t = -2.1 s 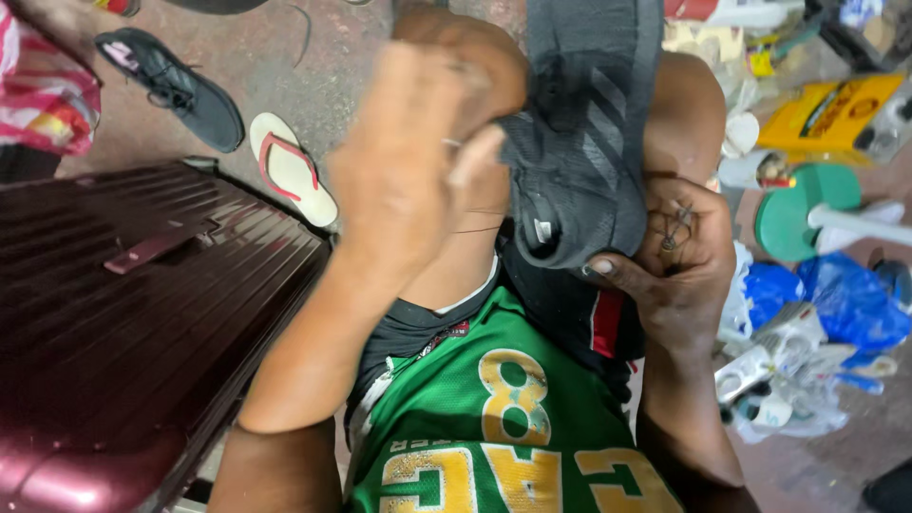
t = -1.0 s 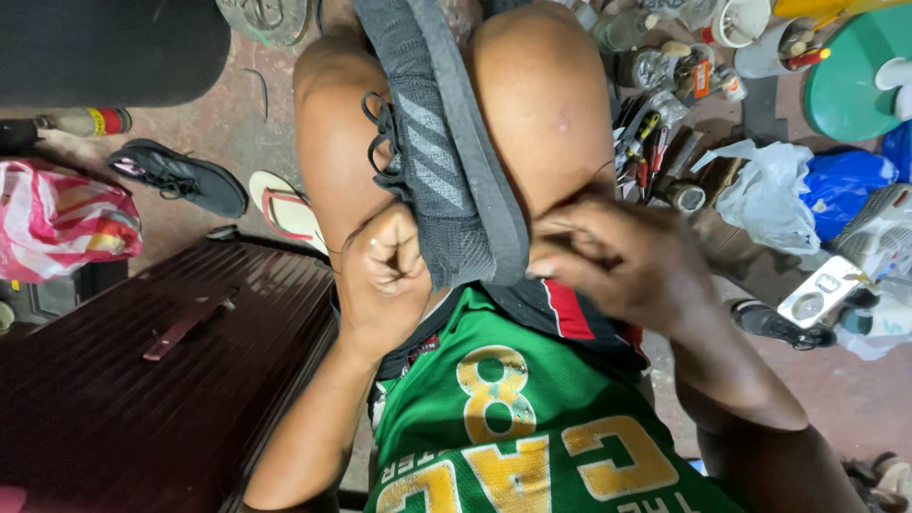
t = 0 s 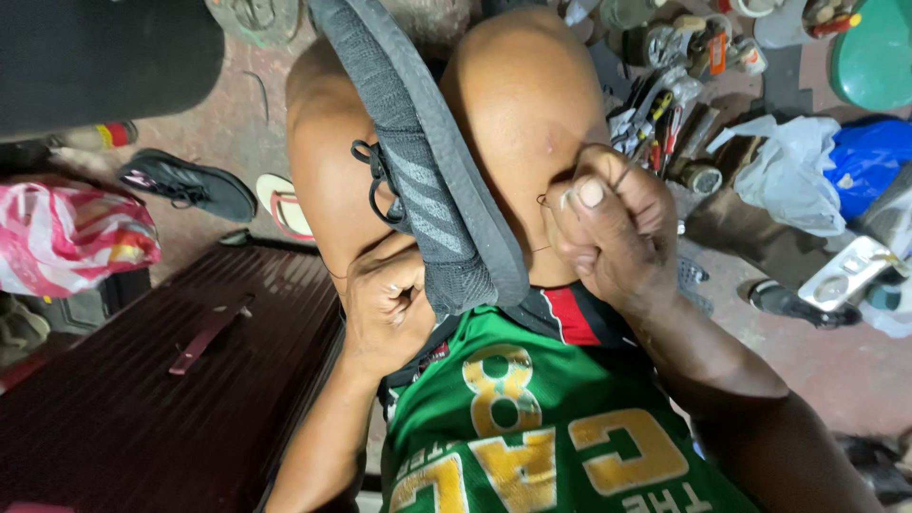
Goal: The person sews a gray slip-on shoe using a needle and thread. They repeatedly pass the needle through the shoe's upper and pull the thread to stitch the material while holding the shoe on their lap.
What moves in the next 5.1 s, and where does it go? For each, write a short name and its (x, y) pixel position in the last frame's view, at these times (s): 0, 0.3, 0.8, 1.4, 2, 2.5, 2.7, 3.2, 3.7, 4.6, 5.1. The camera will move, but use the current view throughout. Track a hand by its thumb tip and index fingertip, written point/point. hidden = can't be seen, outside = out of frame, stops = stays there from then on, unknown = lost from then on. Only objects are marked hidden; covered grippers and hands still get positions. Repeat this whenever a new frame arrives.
gray sneaker with cream sole: (428, 160) (435, 159) (408, 167) (400, 173) (418, 184) (417, 171) (416, 168) (409, 181) (489, 161) (424, 179) (427, 182)
stitching needle with brass handle: (564, 207) (542, 234) (508, 276) (471, 323) (517, 273) (493, 266) (478, 262) hidden hidden hidden (512, 294)
black thread: (544, 202) (547, 195) (597, 201) (582, 216) (525, 228) (329, 279) (322, 279) (321, 286) (357, 297) (330, 286) (517, 232)
left hand: (438, 274)/(407, 289) (479, 293)/(455, 263) (403, 298)/(397, 251) (406, 300)/(400, 264) (462, 305)/(442, 272) (456, 303)/(452, 280) (449, 304)/(447, 280) (453, 304)/(439, 274) (255, 311)/(226, 308) (420, 291)/(435, 278) (441, 290)/(443, 286)
right hand: (593, 182)/(598, 218) (585, 230)/(573, 253) (512, 314)/(491, 289) (489, 317)/(460, 298) (561, 268)/(507, 251) (532, 276)/(500, 260) (504, 271)/(488, 259) (486, 268)/(490, 268) (572, 233)/(581, 238) (527, 280)/(514, 272) (515, 289)/(508, 281)

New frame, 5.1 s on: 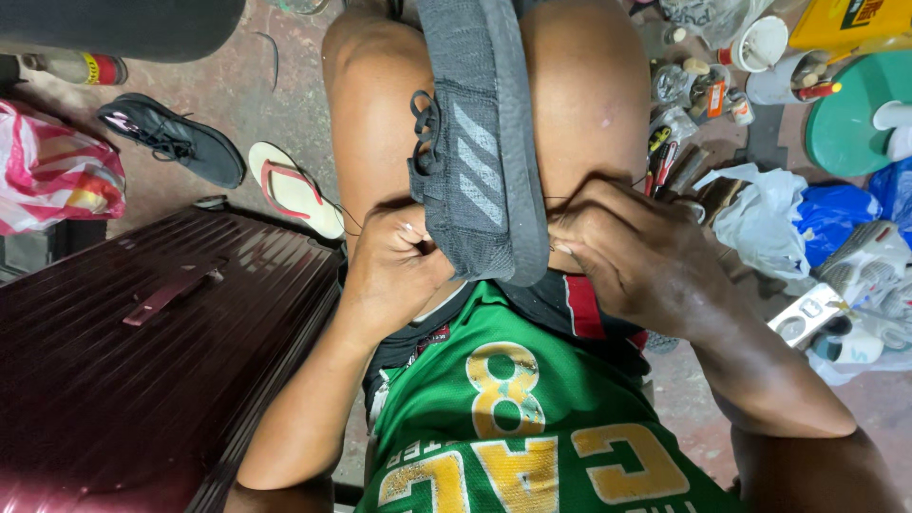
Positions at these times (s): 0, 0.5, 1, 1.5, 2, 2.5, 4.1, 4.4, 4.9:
stitching needle with brass handle: (561, 248) (560, 240) (568, 253) (665, 216) (661, 255) hidden hidden (555, 296) (589, 252)
black thread: (559, 198) (563, 200) (579, 198) (596, 203) (606, 199) (612, 194) (616, 200) (580, 212) (618, 185)
left hand: (475, 245)/(478, 241) (463, 251)/(468, 251) (480, 244)/(490, 238) (447, 243)/(454, 225) (609, 267)/(605, 246) (385, 225)/(373, 190) (558, 332)/(537, 206) (552, 322)/(538, 204) (434, 270)/(435, 241)
right hand: (564, 243)/(560, 234) (569, 246)/(568, 233) (559, 235)/(602, 241) (620, 211)/(688, 216) (615, 259)/(688, 261) (512, 291)/(518, 271) unknown

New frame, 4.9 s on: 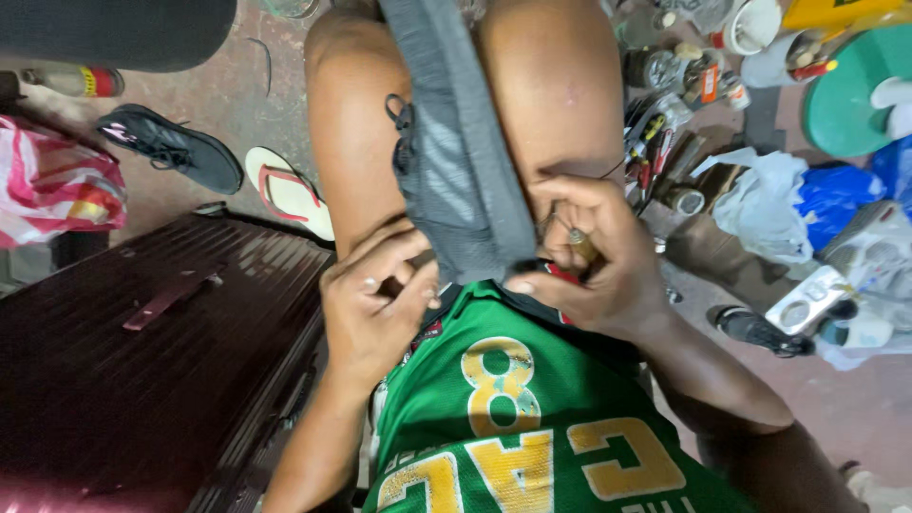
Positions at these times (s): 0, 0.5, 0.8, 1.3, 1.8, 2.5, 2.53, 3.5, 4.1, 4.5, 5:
gray sneaker with cream sole: (459, 135) (462, 122) (460, 125) (461, 136) (456, 143) (458, 141) (457, 141) (469, 124) (422, 145) (422, 148) (454, 157)
stitching needle with brass handle: (579, 242) (573, 235) (566, 230) (593, 241) (557, 233) (621, 220) (616, 220) (623, 216) (474, 265) (473, 264) (537, 248)
black thread: (606, 174) (571, 210) (374, 255) (571, 210) (613, 168) (659, 172) (653, 171) (608, 134) (596, 186) (591, 185) (570, 191)
left hand: (424, 267)/(424, 237) (425, 258)/(390, 291) (267, 258)/(247, 307) (434, 254)/(410, 241) (428, 254)/(396, 287) (452, 254)/(419, 262) (452, 256)/(417, 265) (503, 261)/(478, 233) (403, 281)/(406, 238) (420, 286)/(414, 238) (488, 283)/(468, 257)
right hand: (524, 279)/(556, 189) (498, 267)/(534, 182) (499, 256)/(532, 180) (542, 305)/(579, 165) (507, 284)/(533, 212) (640, 194)/(625, 211) (630, 197)/(618, 213) (631, 181)/(586, 191) (490, 273)/(466, 253) (497, 272)/(474, 249) (572, 254)/(541, 232)

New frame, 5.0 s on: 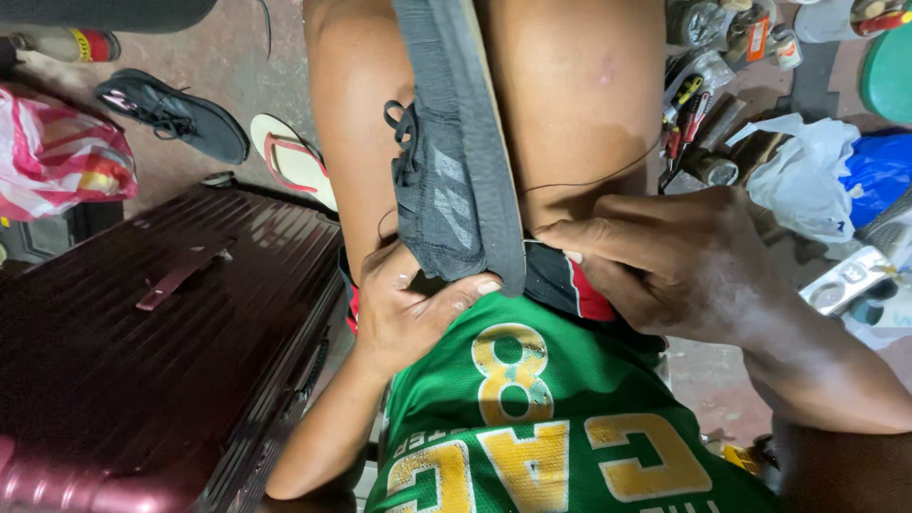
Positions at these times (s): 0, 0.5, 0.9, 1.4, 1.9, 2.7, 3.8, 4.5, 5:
gray sneaker with cream sole: (456, 143) (479, 124) (470, 126) (480, 146) (588, 96) (530, 117) (484, 143) (489, 145) (482, 149)
stitching needle with brass handle: (544, 245) (534, 228) (510, 221) hidden hidden hidden (560, 234) (565, 231) (568, 230)
black thread: (584, 182) (388, 203) (376, 204) (373, 219) hidden hidden (641, 150) (607, 168) (568, 181)
left hand: (491, 280)/(470, 252) (499, 264)/(483, 236) (486, 254)/(468, 227) (470, 285)/(437, 262) (386, 273)/(323, 203) (419, 258)/(441, 251) (448, 258)/(454, 264) (458, 249)/(485, 236) (447, 253)/(469, 254)
right hand: (583, 252)/(549, 228) (560, 229)/(553, 222) (535, 213)/(534, 217) (558, 213)/(569, 217) (695, 175)/(698, 170) (612, 204)/(611, 203) (554, 248)/(563, 221) (557, 233)/(624, 228) (578, 221)/(569, 210)

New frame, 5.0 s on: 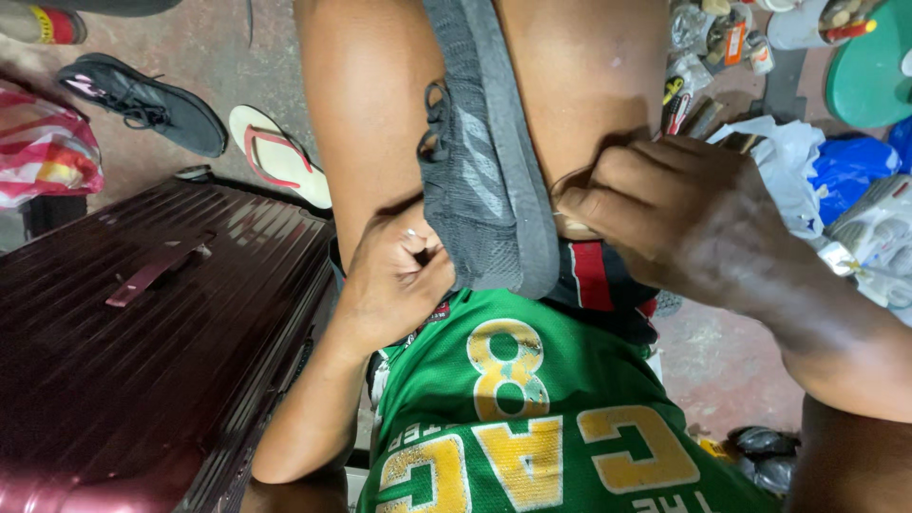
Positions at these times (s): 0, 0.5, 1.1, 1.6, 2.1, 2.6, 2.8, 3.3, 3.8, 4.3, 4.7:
gray sneaker with cream sole: (484, 143) (484, 141) (493, 141) (487, 141) (482, 139) (495, 134) (470, 133) (490, 115) (501, 107) (484, 114) (480, 117)
stitching needle with brass handle: (573, 224) (560, 227) (591, 222) (618, 218) (634, 211) (650, 204) (656, 201) (623, 224) (630, 215) (636, 205) (642, 197)
black thread: (570, 177) (638, 144) hidden hidden (560, 183) (608, 178) (593, 189) (614, 167) (618, 169) (559, 185) (555, 185)
left hand: (447, 248)/(470, 248) (449, 250)/(476, 233) (456, 247)/(490, 227) (459, 252)/(484, 236) (454, 247)/(479, 231) (450, 248)/(450, 230) (432, 243)/(428, 232) (581, 269)/(570, 226) (541, 224)/(553, 201) (523, 220)/(521, 207) (514, 213)/(510, 202)
right hand: (582, 216)/(575, 204) (569, 228)/(574, 210) (560, 221)/(599, 203) (598, 206)/(572, 218) (571, 231)/(598, 198) (650, 198)/(687, 189) (663, 201)/(713, 200) (617, 227)/(676, 216) (576, 285)/(586, 261) (611, 212)/(607, 187) (588, 187)/(592, 189)

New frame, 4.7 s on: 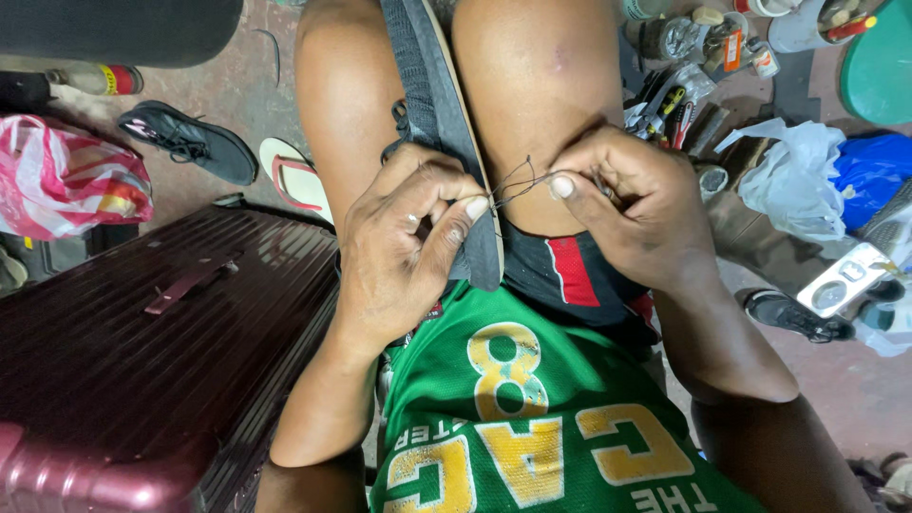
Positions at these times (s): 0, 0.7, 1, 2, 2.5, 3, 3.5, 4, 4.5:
stitching needle with brass handle: (606, 190) hidden hidden (600, 198) (564, 256) (559, 254) hidden hidden hidden
black thread: (519, 181) (528, 186) (535, 183) (517, 189) (540, 185) (539, 224) (521, 188) (547, 223) (549, 158)
left hand: (478, 206)/(474, 196) (475, 280)/(491, 263) (479, 228)/(498, 202) (472, 199)/(475, 204) (445, 213)/(441, 168) (485, 241)/(497, 168) (473, 227)/(475, 146) (536, 269)/(534, 140) (529, 282)/(507, 138)
right hand: (555, 184)/(559, 185) (568, 170)/(573, 176) (570, 168)/(567, 166) (545, 189)/(547, 184) (527, 259)/(531, 247) (573, 268)/(567, 266) (657, 301)/(648, 300) (515, 238)/(514, 212) (789, 123)/(783, 105)

